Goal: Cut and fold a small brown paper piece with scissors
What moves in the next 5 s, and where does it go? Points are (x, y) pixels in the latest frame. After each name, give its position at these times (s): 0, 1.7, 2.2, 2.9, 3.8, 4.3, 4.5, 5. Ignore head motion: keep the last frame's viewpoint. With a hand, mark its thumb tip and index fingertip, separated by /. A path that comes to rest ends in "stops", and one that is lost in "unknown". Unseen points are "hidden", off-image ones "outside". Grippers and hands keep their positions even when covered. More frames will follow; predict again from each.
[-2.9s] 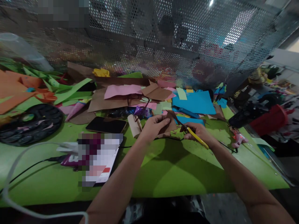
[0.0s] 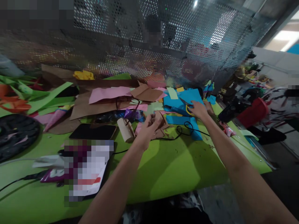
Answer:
scissors with yellow and red handles: (186, 106) (195, 107) (195, 107) (195, 107) (195, 107) (189, 107) (190, 108) (201, 104)
right hand: (190, 108)/(191, 102) (163, 129)/(168, 130) (163, 127)/(167, 128) (172, 115)/(175, 125) (183, 106)/(184, 114) (193, 114)/(193, 107) (193, 114)/(193, 107) (194, 110)/(189, 102)

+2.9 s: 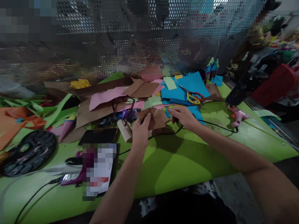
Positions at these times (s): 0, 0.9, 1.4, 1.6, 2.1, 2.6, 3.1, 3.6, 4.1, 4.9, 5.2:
scissors with yellow and red handles: (192, 96) (192, 96) (190, 95) (191, 96) (195, 91) (174, 117) (169, 122) (168, 122) (168, 121) (171, 121) (173, 121)
left hand: (151, 113)/(151, 112) (158, 116)/(157, 115) (158, 116)/(156, 115) (159, 116)/(156, 115) (152, 114)/(150, 112) (149, 113)/(149, 111) stops
right hand: (165, 110)/(172, 119) (179, 97)/(181, 105) (196, 101)/(194, 94) (195, 102)/(195, 94) (189, 99)/(184, 90) (170, 121)/(166, 116) (164, 127)/(169, 126) (164, 127)/(171, 128) (165, 127)/(170, 126) (166, 129)/(170, 125) (168, 130)/(171, 125)

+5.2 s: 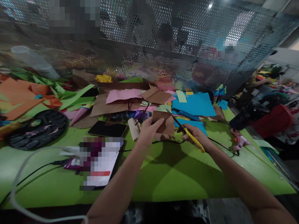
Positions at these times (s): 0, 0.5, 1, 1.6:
scissors with yellow and red handles: (185, 130) (186, 130) (187, 131) (200, 111)
right hand: (179, 137)/(181, 134) (179, 138)/(181, 133) (180, 137)/(181, 133) (202, 113)/(203, 107)

